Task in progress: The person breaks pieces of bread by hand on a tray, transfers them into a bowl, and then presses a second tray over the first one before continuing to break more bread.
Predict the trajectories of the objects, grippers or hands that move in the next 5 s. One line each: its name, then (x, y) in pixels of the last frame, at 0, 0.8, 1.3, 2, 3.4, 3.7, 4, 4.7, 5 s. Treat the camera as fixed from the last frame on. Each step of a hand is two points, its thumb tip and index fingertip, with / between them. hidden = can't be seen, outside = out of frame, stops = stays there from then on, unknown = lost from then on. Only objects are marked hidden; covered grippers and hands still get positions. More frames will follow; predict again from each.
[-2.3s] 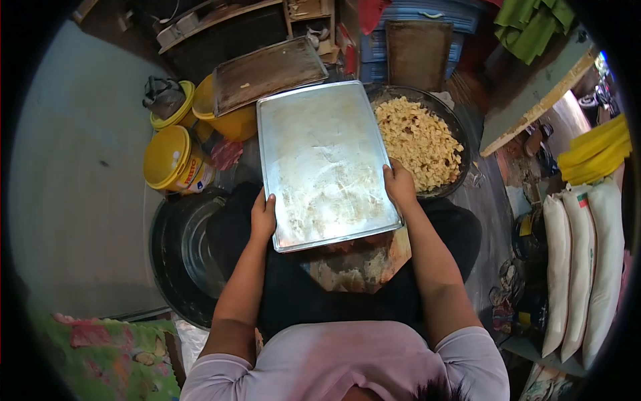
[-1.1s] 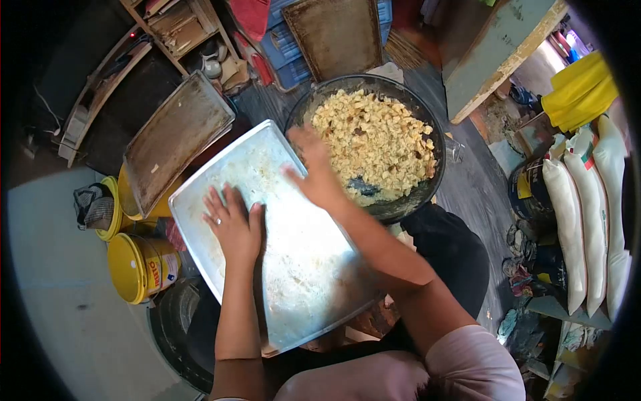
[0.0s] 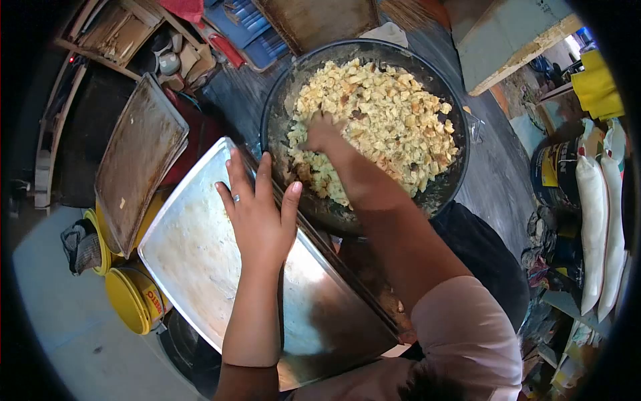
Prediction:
silver baking tray: (255, 269) (251, 271) (249, 271) (248, 288) (246, 322) (246, 331) (246, 327) (245, 290) (247, 267)
bunch of bread pieces: hidden hidden (366, 174) (367, 136) (249, 300) (256, 309) (252, 313) (265, 304) (265, 304)
left hand: (297, 182)/(263, 155) (298, 178)/(265, 154) (296, 180)/(266, 154) (270, 175)/(250, 156) (232, 329)/(216, 305) (256, 351)/(237, 330) (332, 373)/(309, 345) (233, 327)/(205, 299) (228, 325)/(209, 294)
right hand: (303, 150)/(306, 126) (351, 161)/(377, 142) (352, 183)/(350, 167) (355, 148)/(367, 128) (251, 354)/(227, 321) (305, 371)/(283, 350) (315, 362)/(302, 334) (350, 166)/(373, 145) (313, 185)/(325, 155)

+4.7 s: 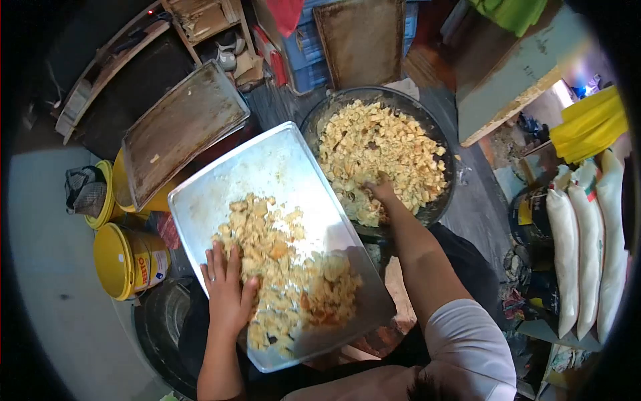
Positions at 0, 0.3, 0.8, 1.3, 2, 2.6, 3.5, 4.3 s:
silver baking tray: (275, 243) (281, 224) (270, 228) (266, 259) (260, 270) (257, 269) (261, 284) (277, 282)
bunch of bread pieces: (280, 273) (280, 273) (280, 273) (280, 273) (274, 264) (267, 264) stops
left hand: (255, 275)/(233, 246) (253, 268)/(236, 244) (250, 269)/(232, 243) (210, 246)/(204, 233) (178, 232)/(191, 216) (232, 261)/(220, 239) (243, 283)/(224, 257) (288, 329)/(259, 307)
right hand: (360, 184)/(379, 172) (326, 195)/(339, 175) (342, 199)/(347, 181) (353, 142)/(367, 116) (233, 210)/(239, 173) (253, 276)/(238, 240) (270, 329)/(248, 305) (300, 333)/(288, 298)

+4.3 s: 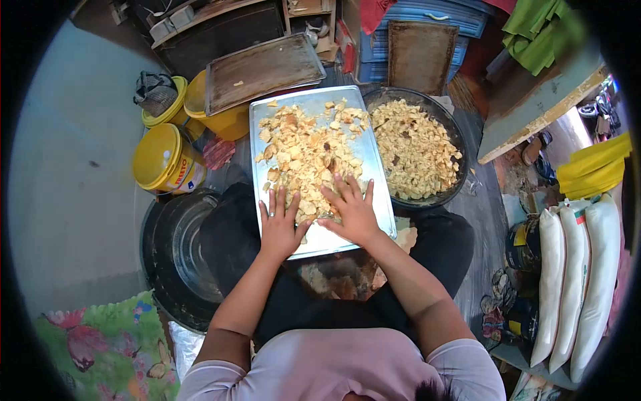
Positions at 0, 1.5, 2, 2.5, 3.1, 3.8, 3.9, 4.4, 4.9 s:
bunch of bread pieces: (312, 160) (311, 167) (314, 169) (314, 171) (310, 170) (312, 171) (312, 171) (312, 178) (312, 178)
left hand: (310, 219)/(296, 191) (317, 224)/(314, 197) (320, 241)/(313, 212) (325, 246)/(324, 220) (325, 243)/(325, 229) (324, 207)/(322, 197) (319, 210)/(318, 204) (267, 219)/(263, 217) (276, 224)/(272, 216)
right hand: (321, 220)/(324, 184) (326, 211)/(325, 182) (328, 242)/(319, 220) (340, 236)/(336, 211) (343, 189)/(338, 181) (328, 207)/(323, 196) (327, 209)/(323, 200) (331, 207)/(330, 202) (326, 220)/(323, 214)

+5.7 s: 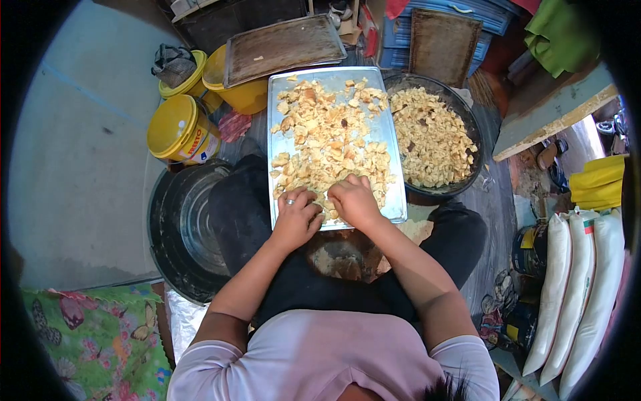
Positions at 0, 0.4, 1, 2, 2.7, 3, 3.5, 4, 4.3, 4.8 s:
silver baking tray: (335, 146) (335, 146) (338, 148) (342, 147) (338, 147) (335, 147) (333, 147) (344, 138) (360, 124) (369, 110)
left hand: (321, 216)/(320, 207) (331, 220)/(335, 205) (367, 227)/(373, 208) (357, 204)/(355, 188) (325, 191)/(323, 169) (308, 191)/(304, 166) (299, 179)/(296, 155) (354, 186)/(356, 154) (369, 201)/(376, 172) (352, 166)/(348, 147)
right hand: (332, 198)/(332, 194) (370, 194)/(372, 186) (397, 202)/(392, 188) (387, 189)/(387, 171) (345, 188)/(346, 162) (334, 186)/(335, 162) (363, 164)/(369, 142) (425, 149)/(434, 146) (420, 174)/(435, 170) (388, 159)/(403, 154)

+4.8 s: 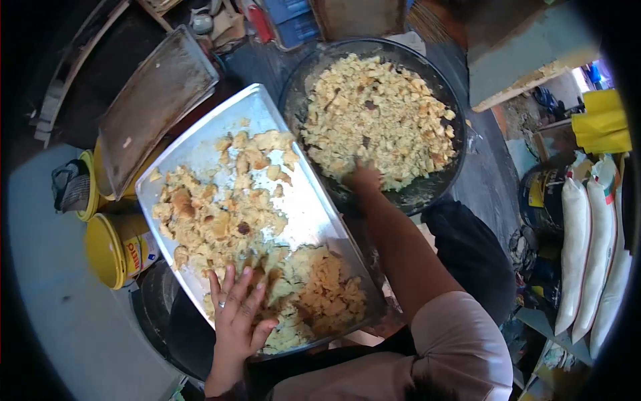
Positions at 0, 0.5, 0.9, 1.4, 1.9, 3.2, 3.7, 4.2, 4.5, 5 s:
silver baking tray: (258, 221) (238, 247) (236, 269) (238, 277) (239, 276) (239, 270) (231, 273) (237, 263) (234, 264) (235, 267)
bunch of bread pieces: (255, 236) (255, 236) (254, 258) (261, 259) (261, 257) (261, 253) (251, 255) (265, 268) (265, 263) (274, 267)
left hand: (280, 320)/(262, 280) (205, 269)/(187, 236) (213, 296)/(201, 270) (221, 285)/(207, 253) (196, 268)/(179, 240) (236, 312)/(217, 276) (162, 264)/(149, 242) (160, 245)/(153, 227) (197, 261)/(178, 233) (215, 269)/(196, 241)
right hand: (341, 175)/(357, 156) (377, 152)/(390, 140) (223, 230)/(202, 196) (278, 252)/(253, 245) (249, 242)/(258, 224) (261, 256)/(247, 209) (162, 223)/(156, 179) (186, 279)/(173, 255) (151, 215)/(142, 188) (207, 229)/(191, 220)

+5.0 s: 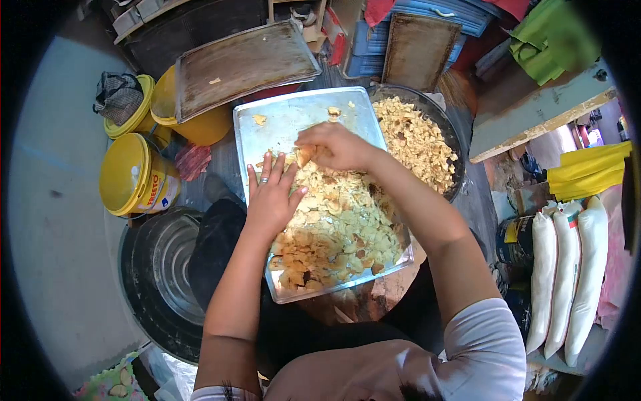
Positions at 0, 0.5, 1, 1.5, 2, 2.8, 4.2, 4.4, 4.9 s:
silver baking tray: (322, 190) (325, 190) (325, 190) (325, 190) (332, 183) (342, 172) (320, 189) (321, 188) (325, 187)
bunch of bread pieces: (329, 216) (331, 211) (329, 209) (327, 209) (329, 207) (329, 207) (322, 205) (325, 204) (329, 201)
left hand: (304, 187)/(293, 163) (304, 176)/(298, 165) (293, 157)/(294, 144) (302, 173)/(302, 148) unknown
right hand: (317, 153)/(304, 143) (348, 131)/(350, 122) (355, 133)/(356, 121) (327, 132)/(328, 108) (403, 170)/(403, 157) (369, 185)/(385, 173) (316, 136)/(303, 123) (328, 132)/(312, 119) (365, 116)/(362, 101)

